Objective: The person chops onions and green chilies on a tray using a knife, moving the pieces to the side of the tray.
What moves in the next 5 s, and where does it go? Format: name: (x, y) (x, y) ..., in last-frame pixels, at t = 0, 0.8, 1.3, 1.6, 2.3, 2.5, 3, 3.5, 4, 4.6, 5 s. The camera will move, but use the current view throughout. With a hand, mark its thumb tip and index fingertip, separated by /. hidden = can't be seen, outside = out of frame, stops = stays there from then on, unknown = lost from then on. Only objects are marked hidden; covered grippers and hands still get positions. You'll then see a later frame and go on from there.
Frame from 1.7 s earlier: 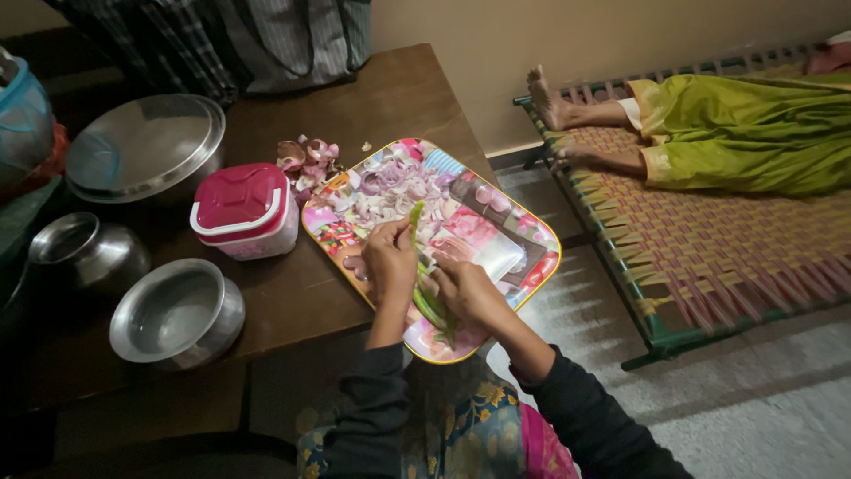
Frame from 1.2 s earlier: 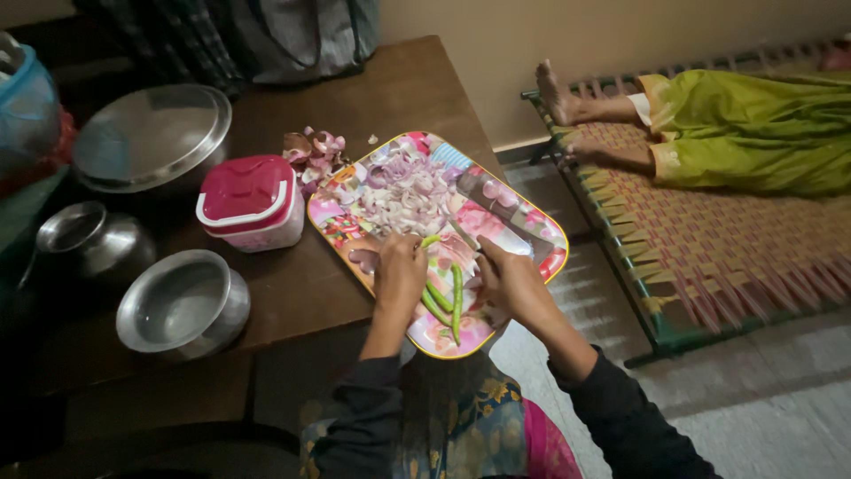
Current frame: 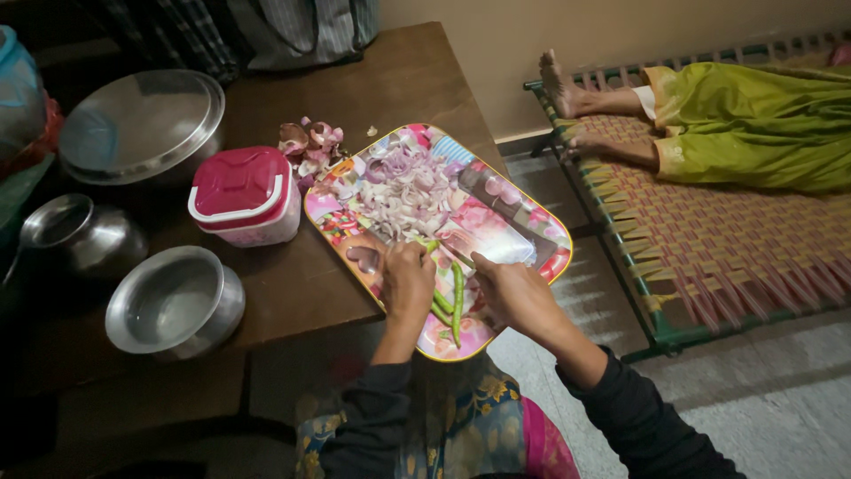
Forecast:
small kitchen knife: (467, 261) (465, 260) (463, 264) (464, 258) (470, 241) (460, 246) (460, 242) (462, 254) (460, 255) (463, 250) (460, 257)
left hand: (426, 255)/(423, 255) (427, 256)/(423, 257) (428, 256)/(424, 258) (431, 259)/(426, 258) (425, 241)/(423, 231) (429, 241)/(430, 231) (430, 243)/(432, 236) (426, 241)/(418, 228) (428, 238)/(413, 224) (425, 248)/(427, 245) (420, 243)/(423, 242)
right hand: (478, 278)/(471, 257) (482, 283)/(474, 257) (483, 296)/(472, 259) (480, 296)/(476, 252) (484, 267)/(479, 243) (477, 274)/(471, 240) (480, 273)/(472, 238) (474, 277)/(468, 247) (471, 272)/(463, 244) (479, 272)/(471, 248) (471, 275)/(461, 256)

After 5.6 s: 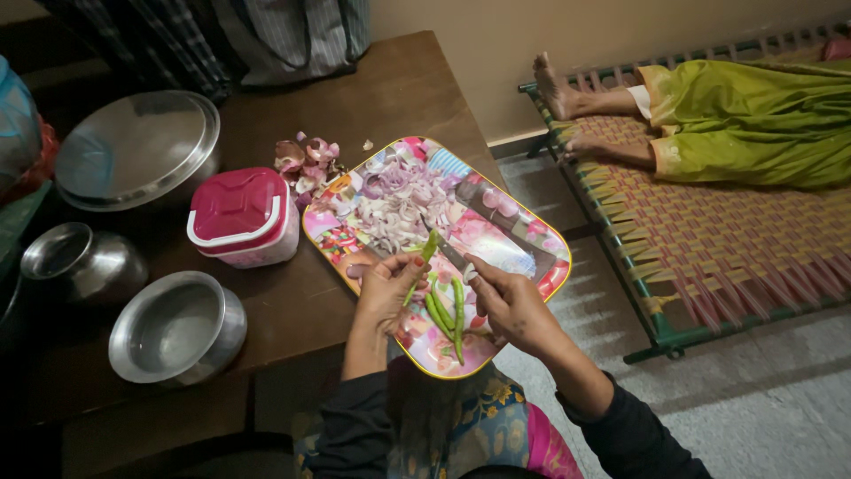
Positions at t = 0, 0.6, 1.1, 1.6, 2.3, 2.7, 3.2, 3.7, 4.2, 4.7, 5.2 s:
small kitchen knife: (459, 261) (453, 269) (448, 273) (442, 274) (444, 274) (441, 274) (481, 265) (473, 278) (463, 276) stops
left hand: (419, 261)/(423, 259) (415, 262)/(417, 259) (415, 258)/(415, 256) (414, 254)/(411, 254) (414, 262)/(418, 262) (414, 262)/(417, 263) (413, 262)/(409, 256) (421, 276)/(412, 274) stops
right hand: (474, 283)/(466, 258) (467, 291)/(460, 261) (463, 296)/(457, 271) (454, 295)/(448, 266) (458, 299)/(454, 269) (457, 300)/(454, 272) (492, 295)/(492, 264) (490, 313)/(486, 276) (482, 308)/(473, 275) stops

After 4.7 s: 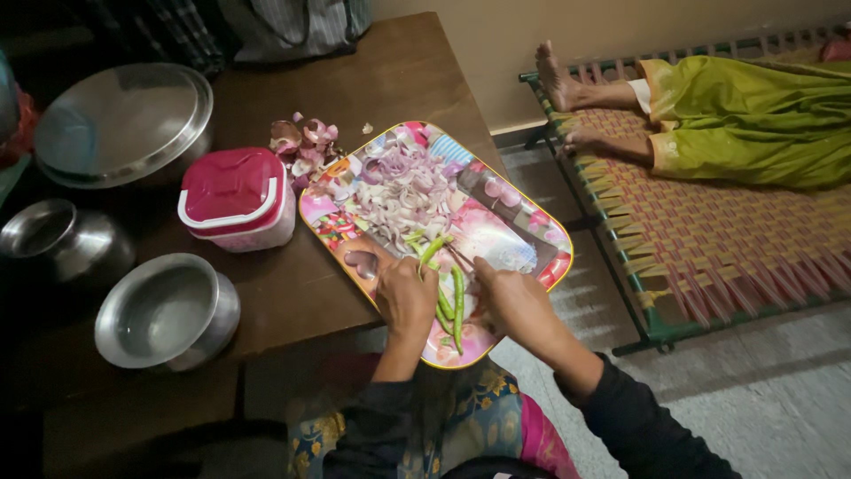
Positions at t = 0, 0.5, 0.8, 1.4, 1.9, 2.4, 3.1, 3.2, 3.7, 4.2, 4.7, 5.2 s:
long green chili: (459, 306) (459, 306) (459, 306) (459, 306) (459, 306) (459, 306) (459, 306) (459, 306) (459, 306) (459, 306) (459, 306) (459, 263)
right hand: (483, 296)/(480, 262) (486, 297)/(477, 263) (477, 316)/(474, 264) (487, 292)/(475, 261) (488, 292)/(475, 259) (490, 285)/(483, 261) (479, 309)/(470, 262) (475, 312)/(466, 263) (485, 279)/(476, 251) (486, 304)/(475, 262) (479, 305)/(469, 252) (480, 312)/(472, 260)

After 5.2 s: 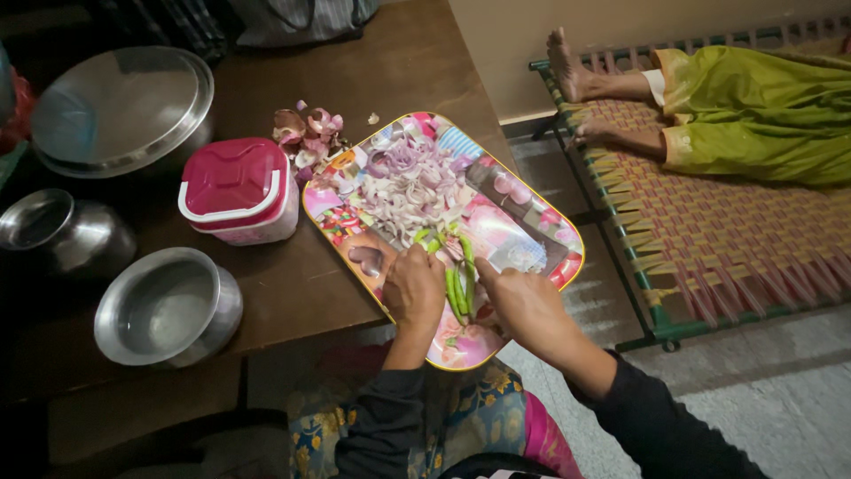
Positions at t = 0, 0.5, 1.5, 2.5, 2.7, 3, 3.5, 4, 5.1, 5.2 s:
long green chili: (469, 263) (478, 261) (486, 254) stops
left hand: (431, 255)/(423, 262) (433, 254)/(424, 259) (435, 257)/(429, 259) (439, 259)/(423, 256) (431, 256)/(424, 259) (433, 259)/(427, 263) (433, 260)/(426, 264) (433, 254)/(430, 251) (432, 260)/(421, 244) (431, 260)/(421, 245)
right hand: (487, 310)/(479, 257) (483, 319)/(479, 255) (485, 311)/(474, 259) (486, 320)/(480, 254) (484, 313)/(474, 262) (474, 329)/(469, 265) (487, 300)/(478, 250) (488, 292)/(479, 261) (484, 315)/(475, 270) (483, 316)/(474, 268)

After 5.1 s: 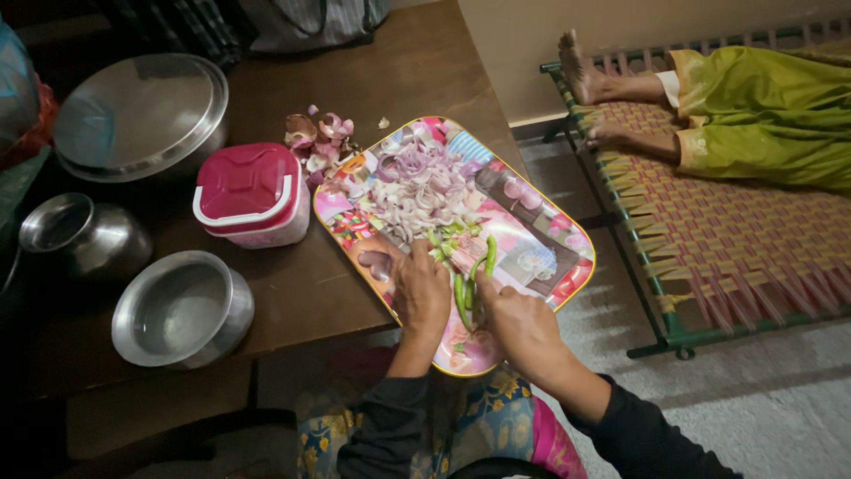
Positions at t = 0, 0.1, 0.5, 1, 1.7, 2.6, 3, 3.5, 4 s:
small kitchen knife: (469, 277) (469, 278) (471, 265) (472, 277) (478, 269) (486, 265) (479, 272) (466, 274) (473, 278)
light green chili: (439, 253) (438, 254) (440, 252) (445, 250) (442, 248) (440, 249) (444, 258) (455, 235) (455, 235)
left hand: (438, 263)/(427, 246) (437, 263)/(427, 248) (437, 259)/(428, 245) (436, 261)/(428, 252) (437, 261)/(435, 262) (443, 260)/(429, 247) (441, 262)/(433, 265) stops
right hand: (489, 318)/(480, 272) (489, 319)/(480, 270) (485, 326)/(480, 266) (488, 322)/(481, 271) (488, 312)/(486, 268) (506, 302)/(499, 264) (493, 315)/(487, 269) (484, 320)/(476, 271) (485, 329)/(482, 276)

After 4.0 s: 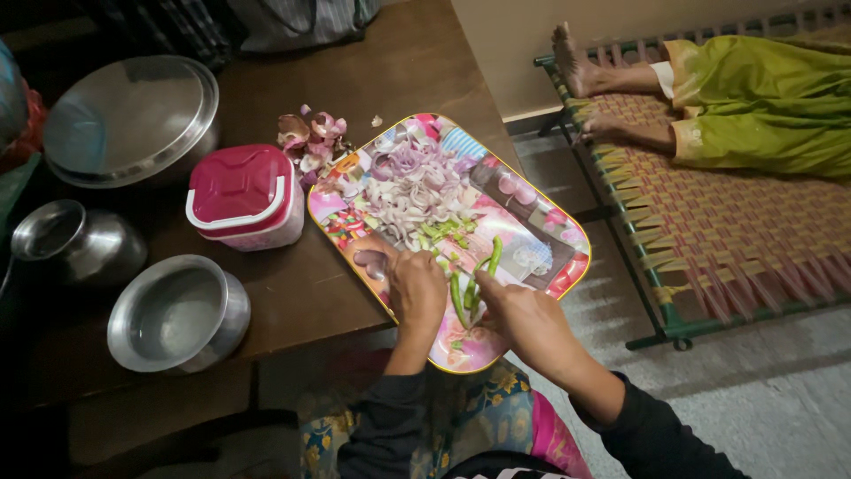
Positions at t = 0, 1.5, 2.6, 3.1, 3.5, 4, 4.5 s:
short green chili: (469, 293) (469, 293) (475, 272) (480, 294) stops
left hand: (430, 258)/(429, 261) (429, 266)/(432, 262) (427, 263)/(420, 246) stops
right hand: (482, 324)/(479, 272) (487, 291)/(473, 252) (481, 317)/(470, 266) (475, 310)/(468, 270) (480, 313)/(470, 272) (481, 317)/(469, 270) (480, 310)/(471, 273)

